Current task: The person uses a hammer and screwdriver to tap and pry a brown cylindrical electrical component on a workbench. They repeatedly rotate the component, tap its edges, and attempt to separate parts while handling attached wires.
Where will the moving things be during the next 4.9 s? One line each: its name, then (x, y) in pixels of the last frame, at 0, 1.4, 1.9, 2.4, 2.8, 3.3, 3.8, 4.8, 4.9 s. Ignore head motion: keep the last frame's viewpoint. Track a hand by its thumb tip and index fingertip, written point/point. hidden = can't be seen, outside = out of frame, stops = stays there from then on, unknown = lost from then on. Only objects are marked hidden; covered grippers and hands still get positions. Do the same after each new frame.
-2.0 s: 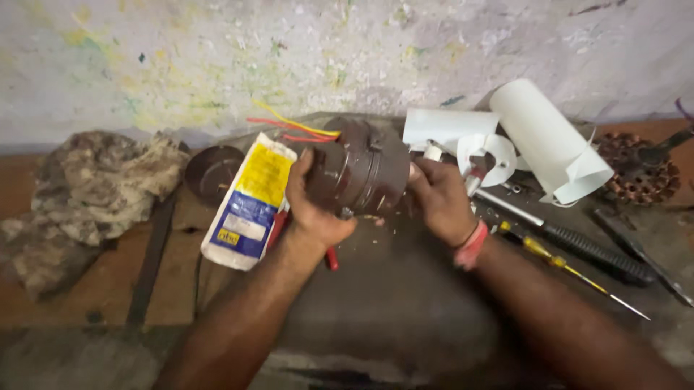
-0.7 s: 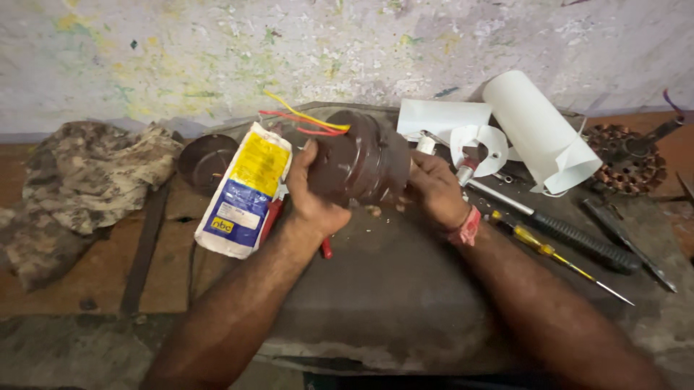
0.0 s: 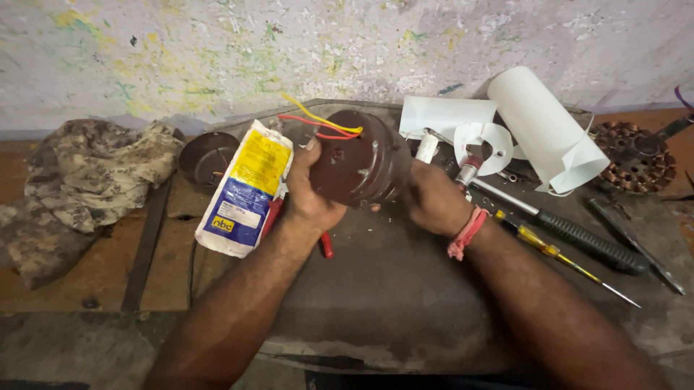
brown cylindrical motor with wires: (361, 159) (362, 150) (367, 154) (359, 160) (343, 140) (343, 140) (342, 143) (351, 149) (353, 151)
hammer with red head and black grip: (539, 214) (539, 214) (539, 214) (539, 214) (522, 208) (529, 190) (443, 214) (523, 223) (523, 223)
left hand: (309, 142)/(348, 130) (309, 132)/(358, 135) (311, 130)/(360, 140) (310, 132)/(347, 137) (295, 130)/(324, 118) (300, 132)/(323, 121) (293, 134)/(320, 120) (295, 131)/(333, 132) (296, 133)/(336, 132)
right hand: (402, 193)/(392, 180) (406, 172)/(406, 165) (402, 164)/(399, 179) (394, 171)/(398, 194) (526, 210)/(541, 196) (517, 215)/(522, 202) (434, 239)/(454, 175) (434, 200)/(436, 166) (402, 186)/(401, 162)

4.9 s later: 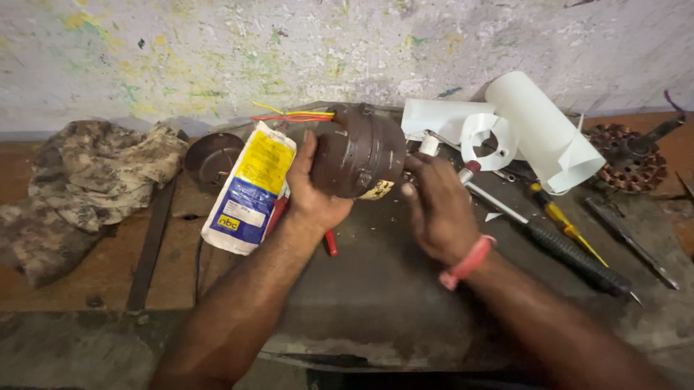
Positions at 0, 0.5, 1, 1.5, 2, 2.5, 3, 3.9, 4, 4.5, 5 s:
brown cylindrical motor with wires: (360, 152) (364, 160) (373, 161) (375, 163) (378, 166) (376, 168) (374, 160) (405, 169) (404, 171) (358, 141) (351, 144)
hammer with red head and black grip: (527, 223) (527, 223) (527, 223) (527, 223) (527, 223) (527, 223) (527, 223) (527, 223) (527, 223) (519, 221) (469, 213)
left hand: (305, 134)/(343, 133) (311, 134)/(351, 132) (319, 140)/(356, 132) (326, 146)/(360, 138) (329, 142)/(363, 138) (329, 143)/(363, 141) (325, 139)/(359, 136) (390, 195)/(374, 128) (390, 195)/(381, 133) (329, 142)/(348, 127) (320, 142)/(339, 127)
right hand: (407, 185)/(407, 162) (400, 162)/(401, 185) (383, 195)/(384, 170) (385, 200)/(387, 167) (396, 214)/(390, 177) (415, 182)/(407, 192) (421, 198)/(417, 182) (432, 180)/(428, 140) (429, 181)/(425, 138) (511, 236)/(519, 215) (458, 225)/(468, 179)

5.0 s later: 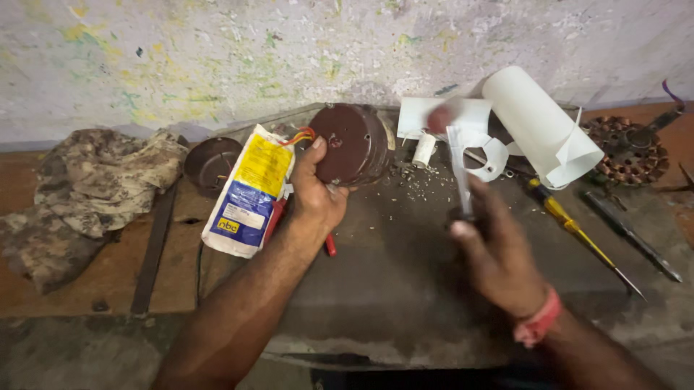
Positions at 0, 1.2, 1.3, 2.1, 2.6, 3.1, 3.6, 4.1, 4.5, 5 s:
brown cylindrical motor with wires: (349, 144) (356, 140) (359, 141) (382, 168) (382, 167) (384, 177) (374, 167) (369, 155) (385, 183) (359, 142)
hammer with red head and black grip: (467, 212) (513, 229) (518, 213) stops
left hand: (317, 143)/(336, 128) (313, 134)/(342, 122) (311, 134)/(344, 122) (340, 149)/(365, 143) (343, 151)/(364, 144) (349, 157)/(373, 151) (331, 148)/(360, 143) (330, 147)/(356, 138) (352, 155)/(378, 155) (331, 148)/(346, 126)
right hand: (458, 224)/(467, 177) (516, 244)/(509, 210) (509, 224)/(500, 183) (376, 203)/(349, 161) (380, 202)/(377, 156) (370, 212)/(353, 172) (370, 200)/(371, 163) (384, 194)/(384, 148) (394, 228)/(370, 188) (402, 187)/(402, 129)

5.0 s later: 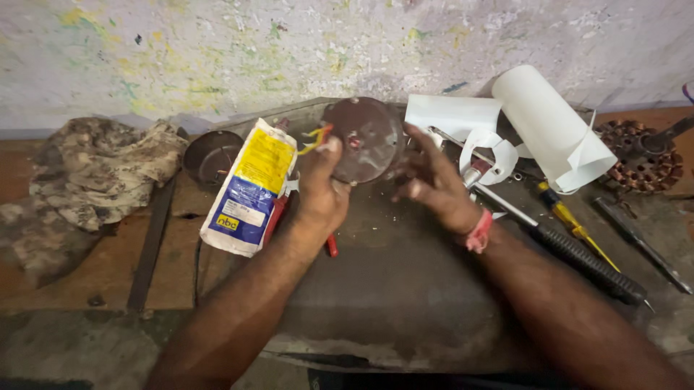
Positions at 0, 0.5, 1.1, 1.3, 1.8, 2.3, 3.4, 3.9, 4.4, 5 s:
brown cylindrical motor with wires: (363, 141) (409, 162) (384, 167) (368, 152) (357, 147) (347, 140) (359, 154) (371, 173) (353, 159) (359, 155)
hammer with red head and black grip: (536, 225) (536, 225) (536, 225) (530, 226) (535, 210) (419, 231) (547, 219) stops
left hand: (334, 147)/(349, 124) (369, 166)/(379, 140) (354, 166)/(377, 143) (334, 146)/(350, 136) (319, 140)/(342, 124) (306, 138)/(331, 118) (306, 141)/(338, 126) (320, 146)/(357, 140) (301, 133)/(346, 128) (307, 138)/(339, 131)
right hand: (407, 189)/(407, 128) (430, 180)/(427, 119) (444, 162)/(446, 136) (517, 233)/(531, 207) (519, 224)/(517, 198) (409, 252)/(422, 201) (446, 218)/(454, 167) (362, 197)/(369, 148) (397, 179)/(392, 166) (383, 199)/(379, 165)

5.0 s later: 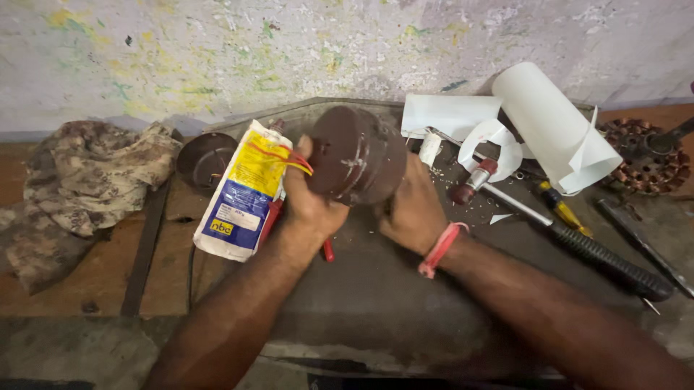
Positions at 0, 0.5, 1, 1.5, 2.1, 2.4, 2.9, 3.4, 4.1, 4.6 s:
brown cylindrical motor with wires: (356, 155) (367, 182) (373, 160) (373, 170) (366, 192) (357, 148) (387, 170) (367, 154) (349, 145) (349, 145)
hammer with red head and black grip: (551, 223) (551, 223) (551, 223) (551, 223) (551, 223) (551, 223) (551, 223) (551, 223) (498, 218) (575, 199)
left hand: (302, 137)/(335, 130) (331, 146)/(359, 147) (320, 140)/(345, 134) (325, 140)/(352, 137) (330, 146)/(357, 152) (305, 134)/(333, 127) (347, 155)/(376, 147) (328, 137)/(353, 133) (315, 138)/(346, 125) (311, 139)/(347, 130)
right hand: (381, 200)/(376, 165) (376, 236)/(355, 208) (374, 198)/(368, 165) (381, 213)/(367, 177) (381, 246)/(351, 197) (379, 219)/(388, 135) (444, 156)/(410, 147) (466, 183)/(490, 168) (479, 236)/(490, 179) (470, 233)/(492, 182)

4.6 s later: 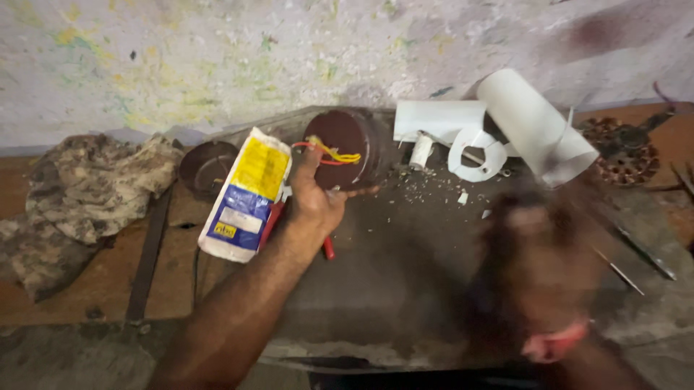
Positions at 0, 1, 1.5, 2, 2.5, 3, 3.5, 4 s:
brown cylindrical motor with wires: (345, 149) (354, 155) (359, 166) (368, 166) (366, 176) (361, 187) (352, 163) (344, 176)
hammer with red head and black grip: (548, 184) (514, 217) stops
left hand: (310, 145)/(342, 137) (304, 138)/(332, 131) (301, 138)/(343, 137) (317, 146)/(347, 140) (319, 147)/(349, 148) (325, 143)/(353, 154) (317, 158)/(333, 175) (350, 150)/(352, 140)
right hand: (459, 221)/(476, 175) (421, 196)/(423, 161) (392, 165)/(401, 176) (365, 189)/(364, 156) (385, 217)/(370, 185) (391, 240)/(365, 205) (384, 186)/(386, 201) (374, 195)/(380, 183)

